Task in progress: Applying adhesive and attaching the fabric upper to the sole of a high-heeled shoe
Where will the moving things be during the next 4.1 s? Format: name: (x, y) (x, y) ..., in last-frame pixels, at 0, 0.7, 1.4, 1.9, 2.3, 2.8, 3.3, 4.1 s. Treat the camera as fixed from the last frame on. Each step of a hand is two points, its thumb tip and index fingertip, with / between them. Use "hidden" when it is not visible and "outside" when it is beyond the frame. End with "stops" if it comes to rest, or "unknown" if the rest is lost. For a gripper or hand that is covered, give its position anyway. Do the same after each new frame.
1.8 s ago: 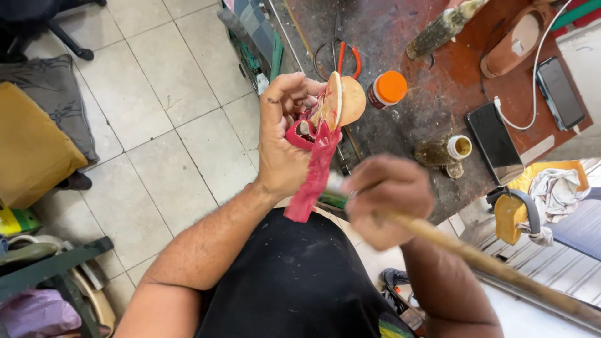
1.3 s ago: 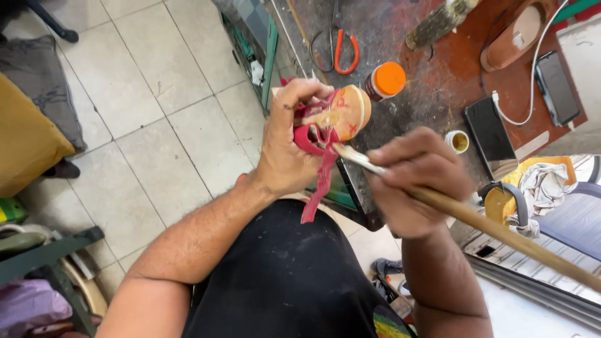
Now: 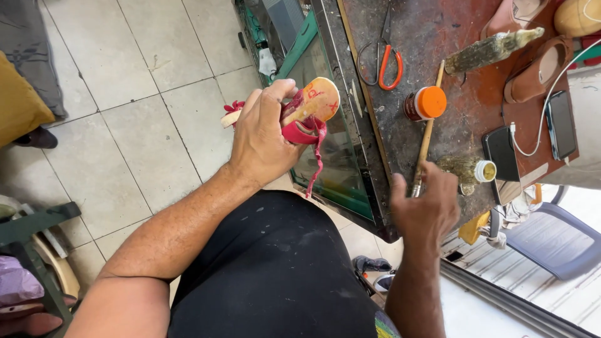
red high-heeled shoe with fabric flowers: (302, 115) (293, 122) (295, 150) (304, 168) (304, 179) (298, 185) (294, 190) (315, 207)
left hand: (316, 124)/(291, 86) (294, 140)/(297, 89) (291, 171)/(308, 113) (303, 192)/(326, 137) (304, 197)/(327, 145) (304, 188)/(325, 150) (310, 161)/(322, 116) (347, 185)/(361, 166)
right hand: (401, 176)/(424, 164) (359, 141)/(372, 140) (366, 136)/(375, 135) (376, 150)/(383, 154) (366, 159)/(374, 165) (363, 160)/(365, 157) (372, 151)/(385, 148) (383, 154)/(392, 137)

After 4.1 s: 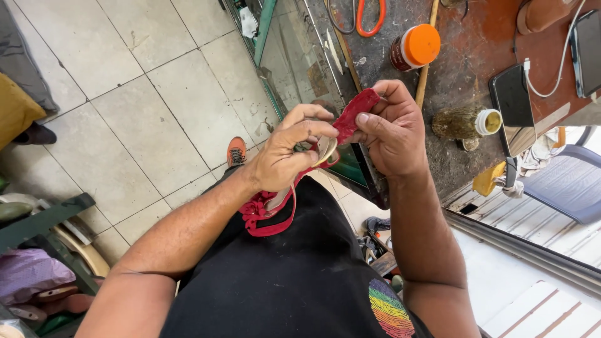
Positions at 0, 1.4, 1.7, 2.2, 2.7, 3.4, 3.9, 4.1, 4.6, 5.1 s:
red high-heeled shoe with fabric flowers: (291, 183) (294, 160) (299, 157) (302, 161) (311, 158) (291, 168) (285, 171) (283, 169) (268, 159) (268, 158)
left hand: (323, 156)/(337, 132) (318, 153)/(302, 140) (321, 155)/(303, 141) (327, 157)/(311, 146) (334, 149)/(313, 136) (301, 129)/(292, 131) (314, 126)/(283, 131) (313, 120)/(283, 129) (274, 113)/(260, 90) (279, 120)/(262, 99)
right hand: (363, 116)/(374, 94) (352, 165)/(355, 170) (364, 157)/(367, 162) (375, 162)/(385, 170) (347, 162)/(355, 172) (326, 137)/(327, 145) (308, 137)/(307, 139) (305, 139)/(303, 138) (272, 175)/(291, 146) (269, 186)/(277, 167)

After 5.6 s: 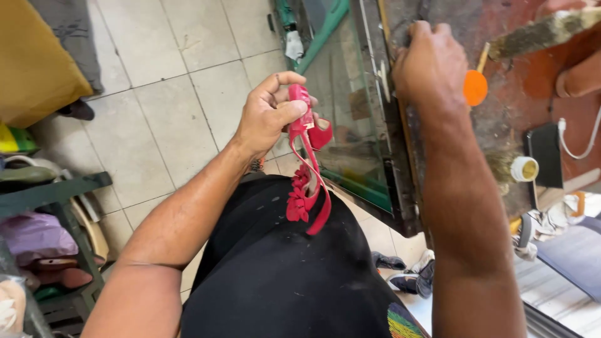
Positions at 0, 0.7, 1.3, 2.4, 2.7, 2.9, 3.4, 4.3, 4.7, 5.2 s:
red high-heeled shoe with fabric flowers: (306, 155) (253, 153) (295, 190) (327, 202) (328, 203) (325, 204) (322, 207) (307, 190) (293, 178) (278, 171)
scissors with one orange handle: (418, 26) (401, 122) (379, 194) (408, 201) (409, 203) (406, 203) (400, 207) (392, 198) (379, 188) (361, 187)
left hand: (303, 105)/(303, 84) (257, 90)/(279, 86) (339, 139)/(350, 118) (386, 167)/(389, 143) (386, 168)/(387, 144) (384, 169)/(383, 147) (381, 174)/(379, 153) (359, 151)/(359, 135) (347, 137)/(347, 117) (338, 138)/(339, 121)
right hand: (401, 50)/(413, 40) (375, 122)/(388, 85) (382, 223)/(364, 199) (407, 223)/(391, 209) (402, 224)/(389, 218) (401, 216)/(395, 222) (402, 222)/(390, 223) (383, 209)/(379, 211) (370, 202)/(364, 204) (343, 187)/(342, 199)

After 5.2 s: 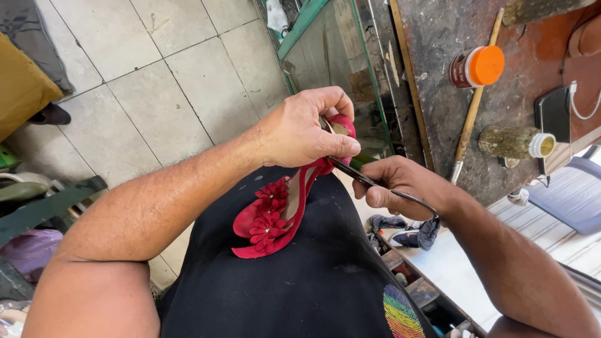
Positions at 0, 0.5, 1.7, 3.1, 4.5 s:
red high-heeled shoe with fabric flowers: (297, 188) (290, 188) (318, 192) (287, 246) (279, 257)
scissors with one orange handle: (377, 186) (368, 191) (455, 132) stops
left hand: (356, 148)/(354, 127) (346, 149)/(345, 128) (333, 142)/(321, 114) (283, 222)/(289, 225) (300, 244)/(291, 201)
right hand: (365, 196)/(361, 203) (347, 217)/(352, 204) (388, 169)/(388, 165) (290, 199)/(289, 180) (310, 215)/(324, 206)

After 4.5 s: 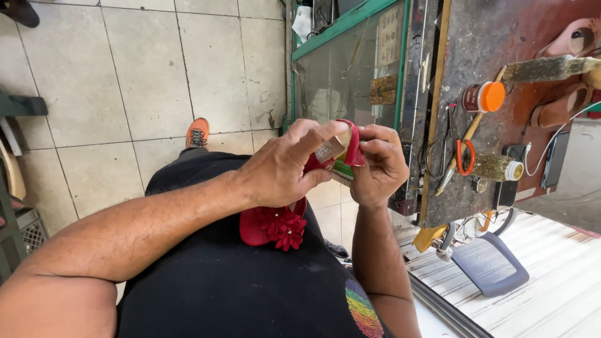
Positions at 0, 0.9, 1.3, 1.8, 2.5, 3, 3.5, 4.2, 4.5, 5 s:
red high-heeled shoe with fabric flowers: (305, 183) (302, 183) (294, 195) (294, 186) (299, 193) (296, 195) (300, 189) (299, 187) (298, 188) (294, 194)
left hand: (332, 174)/(346, 124) (320, 169)/(328, 124) (314, 163)/(327, 142) (315, 172)/(315, 138) (305, 170)/(305, 173) (299, 174)/(300, 176) (325, 177)/(330, 163) (317, 178)/(320, 157) (315, 175)/(325, 159) (317, 174)/(327, 157)
right hand: (351, 149)/(361, 148) (333, 141)/(339, 145) (305, 167)/(309, 166) (336, 159)/(348, 142) (328, 147)/(352, 127) (325, 148)/(350, 133) (352, 134)/(342, 124) (354, 160)/(356, 157) (354, 155)/(359, 149) (341, 157)/(336, 159)

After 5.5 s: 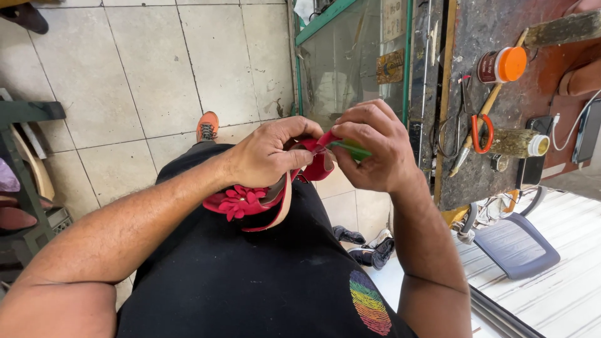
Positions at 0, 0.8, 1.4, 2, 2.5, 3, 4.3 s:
red high-heeled shoe with fabric flowers: (280, 183) (277, 192) (281, 198) (289, 191) (293, 188) (292, 188) (295, 160)
left hand: (313, 156)/(327, 140) (315, 171)/(318, 158) (315, 181)/(313, 173) (317, 179)/(314, 172) (319, 175)/(315, 165) (318, 180)/(322, 163) (317, 126)/(312, 130)
right hand: (336, 140)/(331, 130) (355, 156)/(329, 150) (331, 166)/(332, 165) (331, 172)/(346, 147) (343, 160)/(345, 157) (336, 160)/(343, 154) (316, 152)/(340, 122)

